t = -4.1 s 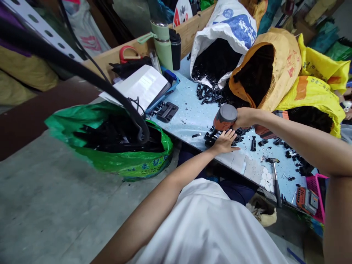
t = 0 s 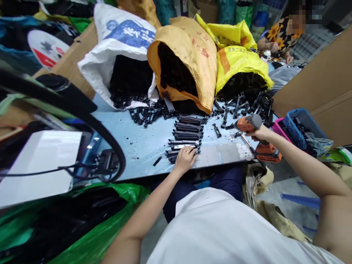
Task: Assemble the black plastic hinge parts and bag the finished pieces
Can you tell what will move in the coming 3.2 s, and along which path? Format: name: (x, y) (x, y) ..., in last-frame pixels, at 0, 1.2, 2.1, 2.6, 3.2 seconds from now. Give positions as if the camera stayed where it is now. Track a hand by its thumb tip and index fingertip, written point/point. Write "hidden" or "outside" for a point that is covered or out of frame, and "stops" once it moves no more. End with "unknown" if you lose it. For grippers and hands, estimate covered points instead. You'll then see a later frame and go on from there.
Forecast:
orange and grey cordless drill: (256, 133) (268, 129) stops
batch of assembled black hinges: (186, 138) (186, 135) (132, 170) (67, 218) (55, 220)
green plastic bag: (71, 227) (71, 227) (71, 227) (71, 227) (55, 239)
left hand: (196, 154)/(196, 150) (190, 151)/(192, 154) (115, 187)/(133, 171) (41, 245)/(30, 254) outside
right hand: (243, 136)/(242, 130) (194, 119)/(187, 115) (140, 173)/(128, 153) (101, 205)/(96, 198) (101, 186)/(117, 175)

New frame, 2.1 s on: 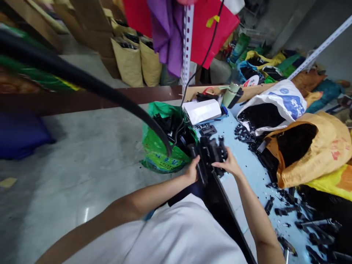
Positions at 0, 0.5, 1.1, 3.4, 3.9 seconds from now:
batch of assembled black hinges: (209, 155) (171, 134) (170, 131) hidden hidden
green plastic bag: (168, 138) (168, 138) (164, 136) (154, 127) (155, 137)
left hand: (199, 153)/(208, 155) (162, 133)/(156, 130) (147, 110)/(145, 114) (129, 90)/(127, 96) (219, 169)/(224, 166)
right hand: (212, 164)/(219, 147) (179, 146)/(181, 141) (190, 140)/(197, 144) (189, 141)/(188, 148) (214, 175)/(211, 179)

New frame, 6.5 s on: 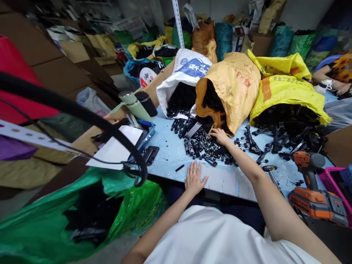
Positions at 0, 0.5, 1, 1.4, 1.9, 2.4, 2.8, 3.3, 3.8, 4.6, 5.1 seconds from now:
black plastic hinge channel: hidden (223, 155) (230, 149) (224, 171) (223, 154) (224, 164) (223, 174) (226, 174) (226, 167) (219, 176) (219, 175)
short black plastic hinge link: hidden hidden hidden hidden (199, 149) (205, 166) (210, 173) (217, 167) (219, 166) (211, 168) (208, 171)
left hand: (206, 175)/(200, 162) (217, 164)/(218, 153) (189, 132)/(188, 128) (185, 129)/(183, 126) (202, 153)/(202, 152) (205, 166)/(204, 170) (210, 176)/(208, 173) (219, 167)/(220, 161) (216, 168)/(219, 160) (212, 169)/(215, 161) (215, 176)/(219, 172)
right hand: (218, 137)/(209, 134) (233, 160)/(225, 156) (235, 151)/(232, 149) (227, 170)/(225, 168) (223, 153)/(222, 154) (226, 170)/(225, 163) (222, 180)/(222, 170) (225, 165)/(221, 157) (223, 171)/(221, 157) (238, 163)/(235, 155) (259, 160)/(252, 156)

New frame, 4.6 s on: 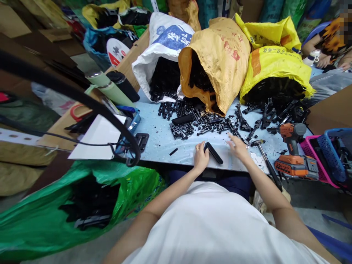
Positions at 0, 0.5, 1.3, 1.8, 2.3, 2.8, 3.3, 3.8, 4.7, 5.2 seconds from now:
black plastic hinge channel: (214, 153) (214, 153) (211, 156) (216, 155) (216, 155) (215, 155) (214, 157) (220, 159) (218, 175) (225, 160)
short black plastic hinge link: (206, 147) (202, 150) (197, 155) (207, 161) (207, 161) (208, 160) hidden hidden hidden hidden
long black plastic hinge arm: hidden (247, 136) (222, 158) (228, 159) (235, 161) (235, 161) hidden hidden hidden hidden
left hand: (207, 148)/(208, 140) (210, 154)/(214, 151) (220, 162)/(218, 152) (222, 140)/(222, 136) (213, 139)/(215, 138) (204, 151)/(205, 150) (205, 157)/(208, 153) (221, 163)/(223, 156) (211, 164)/(214, 172) (212, 163)/(226, 152)
right hand: (231, 140)/(227, 133) (250, 135)/(244, 133) (224, 159)/(227, 158) (228, 162)/(231, 159) (254, 136)/(252, 132) (239, 142)/(239, 141) (226, 158)/(225, 157) (223, 163)/(223, 158) (234, 172)/(232, 177) (220, 150)/(222, 138)

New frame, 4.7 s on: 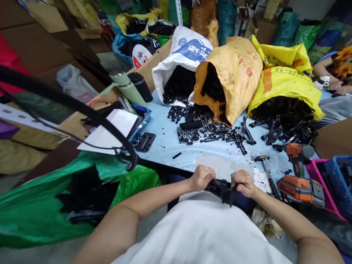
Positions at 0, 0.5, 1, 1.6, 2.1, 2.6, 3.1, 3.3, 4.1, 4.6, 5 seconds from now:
black plastic hinge channel: (219, 188) (228, 174) (216, 156) (211, 143) stops
black plastic hinge channel: hidden hidden hidden hidden (224, 114) (216, 158) (225, 158) (227, 156) (226, 151) (222, 151) (218, 169)
short black plastic hinge link: hidden hidden hidden hidden (195, 139) (203, 152) (215, 153) (217, 153) hidden hidden (211, 156)
left hand: (214, 177)/(215, 184) (215, 176)/(229, 166) (220, 161)/(216, 152) (180, 130)/(173, 130) (194, 143)/(195, 139) (204, 153)/(206, 150) (217, 155)/(219, 148) (217, 156)/(220, 149) (219, 153)/(223, 143) (215, 150)/(218, 144) (214, 167)/(222, 166)
right hand: (237, 189)/(233, 193) (224, 161)/(227, 150) (202, 123)/(203, 119) (208, 118)/(212, 111) (219, 118)/(223, 113) (215, 158)/(215, 151) (223, 151)/(220, 143) (223, 156)/(220, 145) (222, 156)/(223, 141) (218, 154)/(217, 143) (250, 137)/(245, 135)

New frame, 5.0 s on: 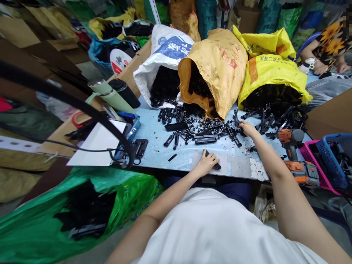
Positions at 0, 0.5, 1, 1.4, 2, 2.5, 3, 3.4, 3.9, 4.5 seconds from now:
small hammer with black grip: (263, 163) (263, 163) (263, 163) (263, 163) (263, 163) (263, 163) (258, 154) (232, 165) (271, 162) (271, 162)
black plastic hinge channel: (215, 164) (212, 158) (212, 160) (212, 160) (210, 157) (205, 153) (205, 153) (205, 153) (210, 161) (209, 161)
short black plastic hinge link: (206, 153) (196, 158) (197, 159) (195, 159) hidden hidden hidden hidden hidden hidden
long black plastic hinge arm: hidden (243, 132) (222, 165) (222, 163) (222, 160) (224, 157) (228, 158) (230, 158) (225, 164) (219, 161)
left hand: (211, 164)/(219, 161) (211, 159)/(214, 155) (220, 169)/(218, 157) (219, 167)/(215, 155) (218, 164)/(216, 155) (230, 166)/(229, 156) (242, 181)/(236, 159) (239, 179)/(236, 161) (216, 163)/(212, 156) (215, 166)/(212, 156)
right hand: (243, 129)/(239, 128) (241, 137)/(239, 136) (224, 168)/(227, 165) (224, 165)/(226, 161) (224, 163)/(227, 160) (228, 157)/(228, 151) (261, 158)/(259, 161) (234, 165)/(231, 171) (228, 163)/(229, 156) (220, 161)/(223, 159)

